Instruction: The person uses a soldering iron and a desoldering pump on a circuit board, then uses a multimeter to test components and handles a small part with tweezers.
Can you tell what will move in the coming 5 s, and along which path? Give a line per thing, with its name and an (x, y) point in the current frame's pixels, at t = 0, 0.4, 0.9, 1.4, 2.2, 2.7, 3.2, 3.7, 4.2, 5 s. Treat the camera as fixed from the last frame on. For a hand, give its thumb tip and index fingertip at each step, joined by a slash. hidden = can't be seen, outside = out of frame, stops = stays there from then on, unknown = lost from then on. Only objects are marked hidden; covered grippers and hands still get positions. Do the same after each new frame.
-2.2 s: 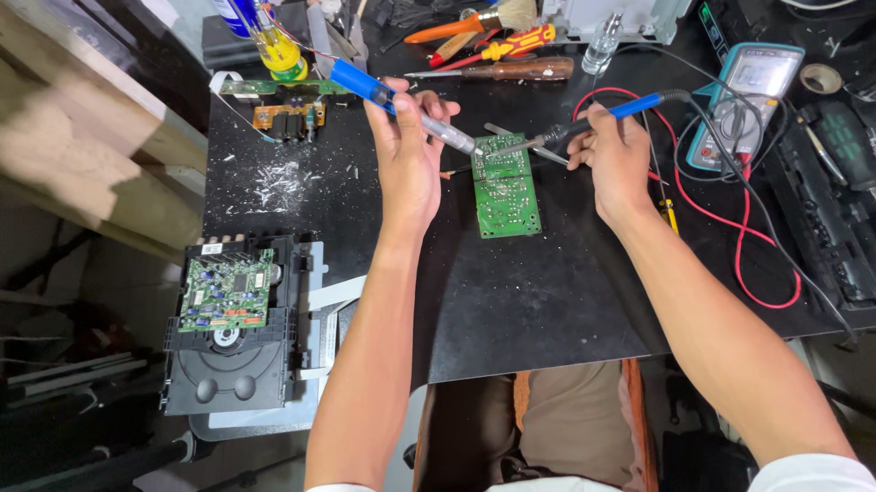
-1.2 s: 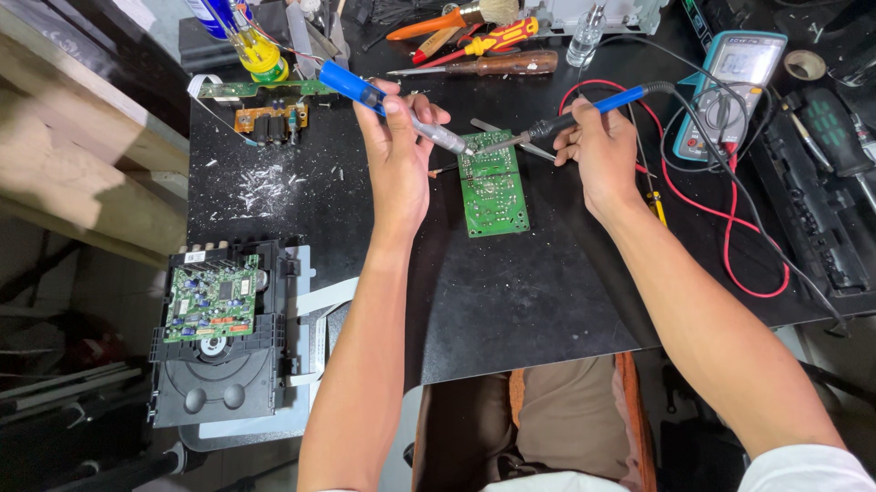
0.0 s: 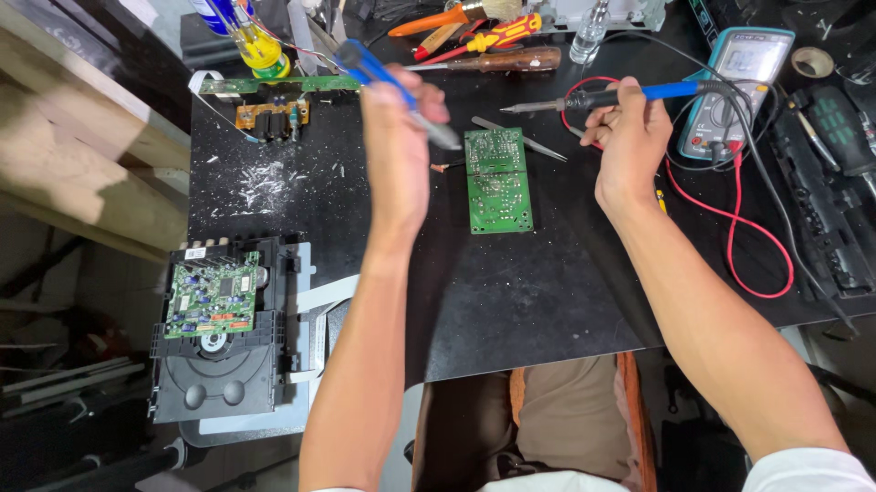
blue-handled soldering iron: (616, 97) (615, 93) (607, 92) (562, 123) (601, 89) (648, 47) (650, 21) (630, 39) (620, 46) (615, 49)
blue and silver desoldering pump: (398, 96) (267, 113) (242, 91) (382, 142) (381, 186) stops
green and brown circuit board: (497, 180) (497, 180) (497, 180) (497, 180) (503, 163) (473, 129) (480, 136) (483, 140) stops
metal tweezers: (524, 139) (524, 139) (524, 139) (524, 139) (566, 77) (615, 34) (597, 28) (588, 45) (585, 56) (580, 63)
left hand: (380, 92)/(413, 85) (211, 114)/(272, 103) (250, 94)/(286, 106) (402, 160)/(377, 157) (545, 194)/(470, 128) (453, 129)/(466, 91) (445, 123)/(506, 117) (448, 126)/(508, 121) (458, 130)/(506, 118) (462, 131)/(509, 122)
right hand: (631, 79)/(616, 93) (627, 76)/(613, 90) (625, 74)/(612, 86) (534, 145)/(546, 115) (585, 103)/(585, 89) (584, 59)/(635, 33) (585, 46)/(641, 14) (568, 67)/(619, 36) (567, 68)/(611, 41) (571, 69)/(608, 45)

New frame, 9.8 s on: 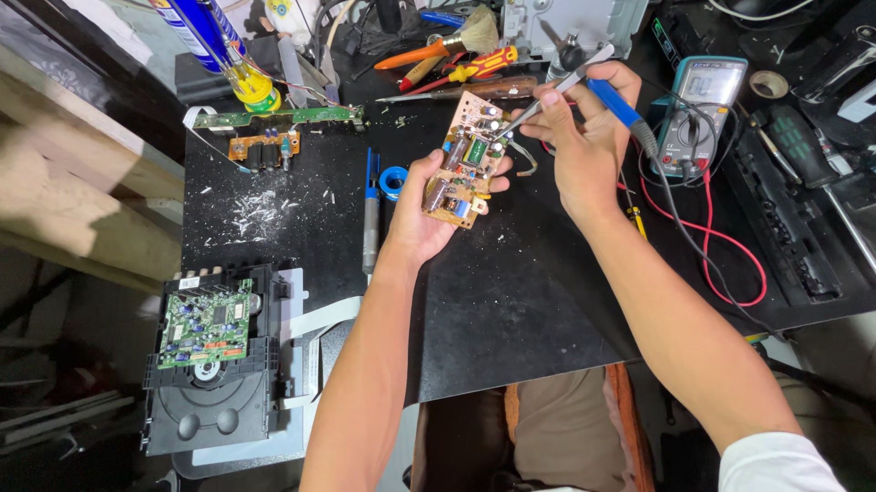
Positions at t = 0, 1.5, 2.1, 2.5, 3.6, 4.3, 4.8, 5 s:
blue-handled soldering iron: (590, 79) (591, 81) (595, 77) (599, 75) (605, 75) (645, 66) (663, 65) (649, 64)
green and brown circuit board: (465, 160) (508, 153) (510, 154) (508, 156) (512, 149) (501, 139) (491, 180) (494, 191)
metal tweezers: (554, 93) (568, 87) (569, 86) (571, 84) (576, 81) (606, 70) (621, 64) (608, 65)
left hand: (438, 150)/(489, 142) (513, 196)/(474, 130) (512, 199)/(488, 141) (512, 197)/(486, 145) (505, 196)/(495, 155) (501, 182)/(477, 143) (489, 212)/(472, 148) (493, 223)/(481, 155)
right hand: (550, 92)/(591, 72) (565, 96)/(596, 67) (558, 95)/(601, 66) (554, 97)/(603, 65) (553, 96)/(605, 62) (590, 74)/(650, 52) (603, 70)/(666, 49) (592, 73)/(653, 50)

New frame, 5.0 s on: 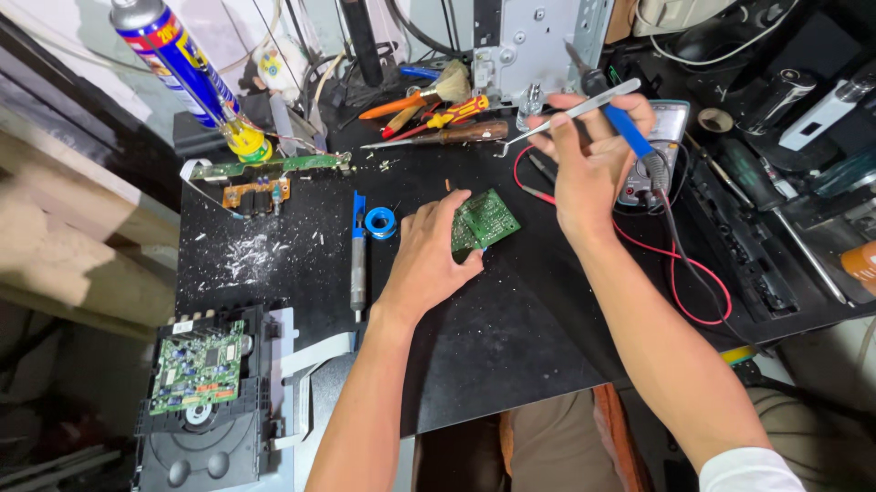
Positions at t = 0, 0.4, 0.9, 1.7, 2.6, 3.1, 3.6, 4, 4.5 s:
blue-handled soldering iron: (609, 109) (572, 114) (534, 138) (531, 142) (551, 140) (559, 132) (551, 135) stops
metal tweezers: (574, 111) (541, 124) (503, 150) (503, 150) (399, 159) (391, 173) stops
small component with bent wire leads: (501, 149) (483, 177) (458, 200) (461, 197) (462, 193) (463, 189) (465, 194) stops
left hand: (479, 255)/(465, 193) (475, 206)/(456, 177) (471, 204)/(436, 175) (471, 204)/(447, 177) (434, 182)/(424, 171) (432, 184)/(411, 174) stops
right hand: (560, 118)/(611, 97) (528, 134)/(572, 105) (492, 165)/(527, 136) (490, 167)/(526, 142) (541, 155)/(546, 132) (555, 143)/(555, 126) (547, 145)/(548, 130) (543, 147)/(544, 136) (542, 148)/(544, 137)

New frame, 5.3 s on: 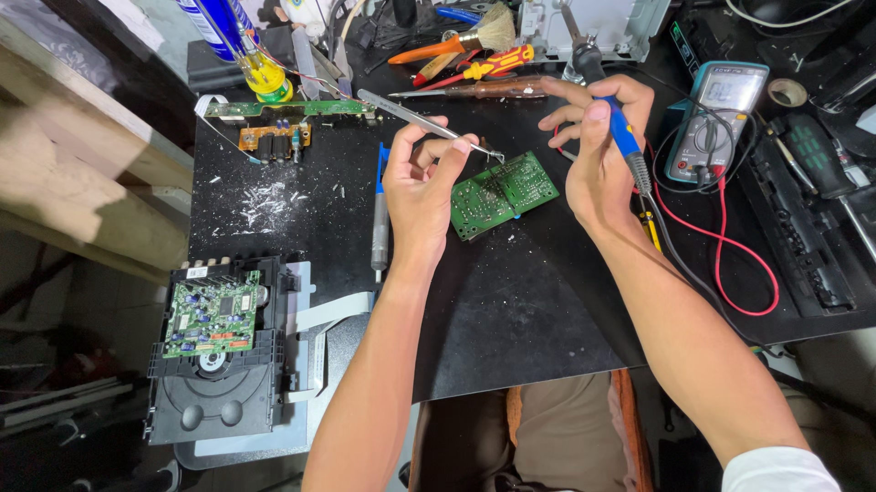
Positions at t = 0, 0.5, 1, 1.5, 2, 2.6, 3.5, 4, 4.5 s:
blue-handled soldering iron: (604, 100) (602, 100) (606, 108) (620, 137) outside outside outside outside outside
metal tweezers: (424, 123) (425, 120) (428, 125) (416, 171) (534, 131) outside outside outside outside
small component with bent wire leads: (495, 157) (496, 158) (498, 164) (547, 173) (591, 180) outside outside outside hidden
left hand: (463, 146)/(442, 122) (464, 146)/(442, 120) (467, 151)/(447, 124) (456, 197)/(435, 171) (567, 164)/(552, 133) outside outside outside outside
right hand: (599, 109)/(597, 99) (597, 109)/(597, 96) (597, 116)/(598, 101) (572, 133)/(576, 124) outside outside outside outside outside

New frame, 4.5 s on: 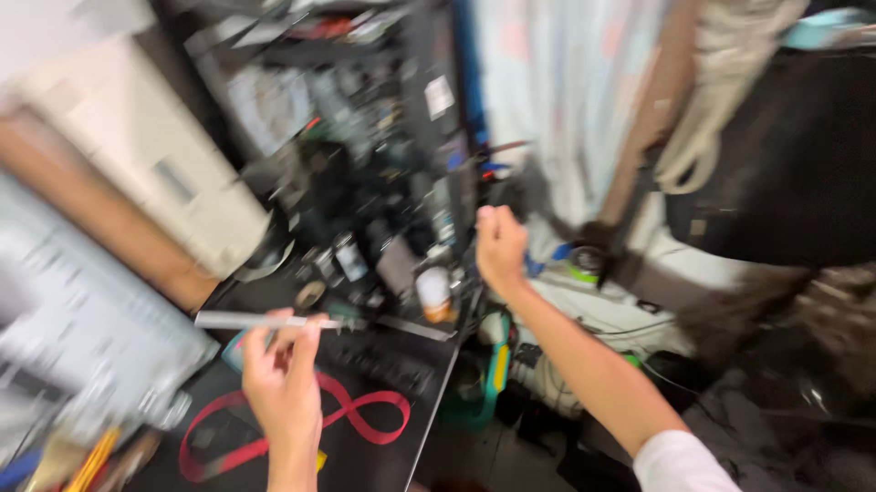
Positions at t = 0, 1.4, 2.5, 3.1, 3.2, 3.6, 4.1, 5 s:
metal tweezers: (263, 321) outside outside outside outside outside outside outside
red and black multimeter probes: (241, 454) (241, 454) (241, 454) (241, 454) (241, 454) (241, 454) (241, 454) (177, 428)
left hand: (307, 329)/(286, 313) outside outside outside outside outside outside outside
right hand: (485, 210)/(484, 222) (290, 339)/(275, 308) (290, 327)/(295, 319) (281, 349)/(278, 341) (281, 350)/(278, 342) (282, 350)/(281, 340) (228, 412)/(219, 406) (184, 432)/(177, 410)

